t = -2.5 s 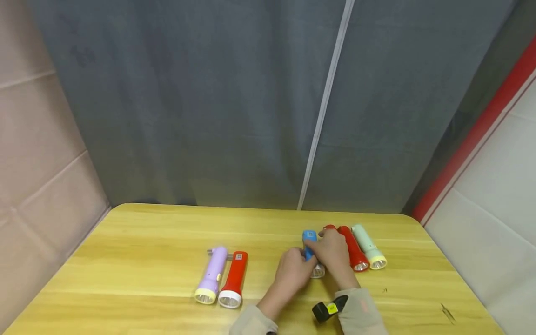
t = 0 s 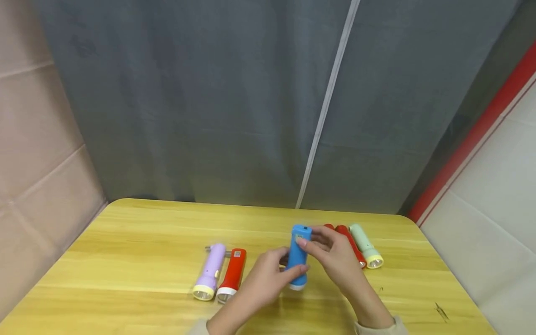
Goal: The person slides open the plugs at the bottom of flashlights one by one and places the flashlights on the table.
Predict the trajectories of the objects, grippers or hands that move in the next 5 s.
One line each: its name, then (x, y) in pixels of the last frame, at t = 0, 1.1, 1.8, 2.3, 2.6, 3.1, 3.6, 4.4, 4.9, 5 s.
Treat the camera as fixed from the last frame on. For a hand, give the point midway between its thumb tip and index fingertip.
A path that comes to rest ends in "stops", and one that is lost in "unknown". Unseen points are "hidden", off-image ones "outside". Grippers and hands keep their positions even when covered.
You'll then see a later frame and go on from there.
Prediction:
blue flashlight with white head: (298, 256) (296, 255) (296, 258) (298, 259) (298, 261) (299, 262) (299, 264) (294, 263) (287, 271) (283, 272)
left hand: (306, 265) (300, 264) (302, 268) (303, 269) (304, 271) (304, 271) (305, 274) (300, 273) (289, 282) (287, 282)
right hand: (301, 235) (301, 231) (303, 234) (304, 237) (304, 238) (305, 240) (305, 241) (296, 240) (287, 250) (284, 252)

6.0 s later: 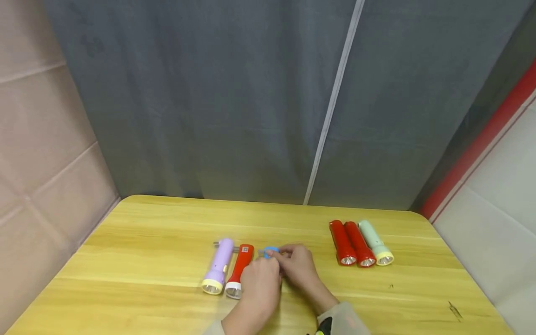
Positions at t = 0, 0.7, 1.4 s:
right hand: (270, 256) (266, 255) (283, 259)

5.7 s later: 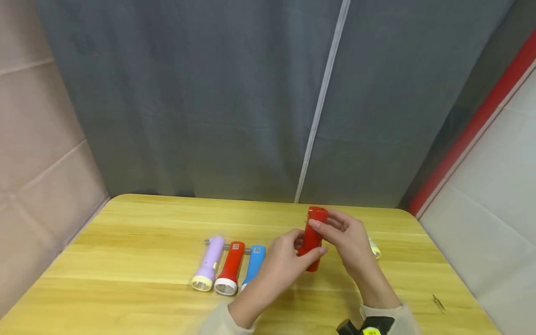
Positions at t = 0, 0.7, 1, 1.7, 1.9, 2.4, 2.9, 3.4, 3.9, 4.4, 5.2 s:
all-red flashlight: (314, 239) (308, 241) (308, 242) (309, 243) (310, 244) (310, 246) (310, 247) (310, 247) (310, 248) (311, 251) (312, 254)
left hand: (319, 244) (315, 248) (316, 249) (314, 252) (314, 253) (315, 255) (316, 257) (316, 257) (316, 258) (316, 260) (317, 263)
right hand: (313, 217) (313, 217) (316, 214) (316, 220) (316, 221) (317, 223) (317, 224) stops

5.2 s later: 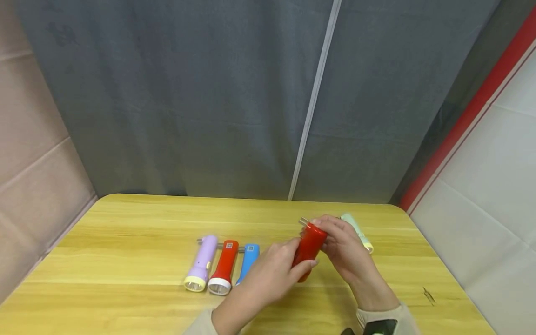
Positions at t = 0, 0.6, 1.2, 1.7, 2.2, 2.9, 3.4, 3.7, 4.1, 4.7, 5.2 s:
all-red flashlight: (307, 251) (304, 248) (302, 248) (299, 250) (291, 252) (281, 254) (278, 255) (275, 254) (272, 254) stops
left hand: (312, 260) (310, 257) (306, 258) (304, 268) (295, 270) (287, 280) (283, 277) (280, 271) (278, 262) (275, 258) (282, 263)
right hand: (312, 225) (306, 220) (304, 225) (301, 228) (290, 239) (281, 256) (278, 259) (275, 258) (273, 255) (272, 253) (277, 252)

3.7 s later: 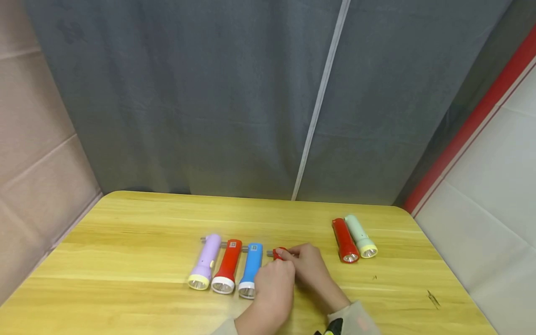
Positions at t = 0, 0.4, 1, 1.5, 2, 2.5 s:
all-red flashlight: (345, 240) (345, 240) (345, 240) (345, 240) (345, 240) (355, 247)
left hand: (284, 271) (281, 263) (279, 258) (285, 264) (323, 284) (335, 252)
right hand: (278, 258) (276, 255) (275, 253) (280, 252) (322, 236) (345, 223)

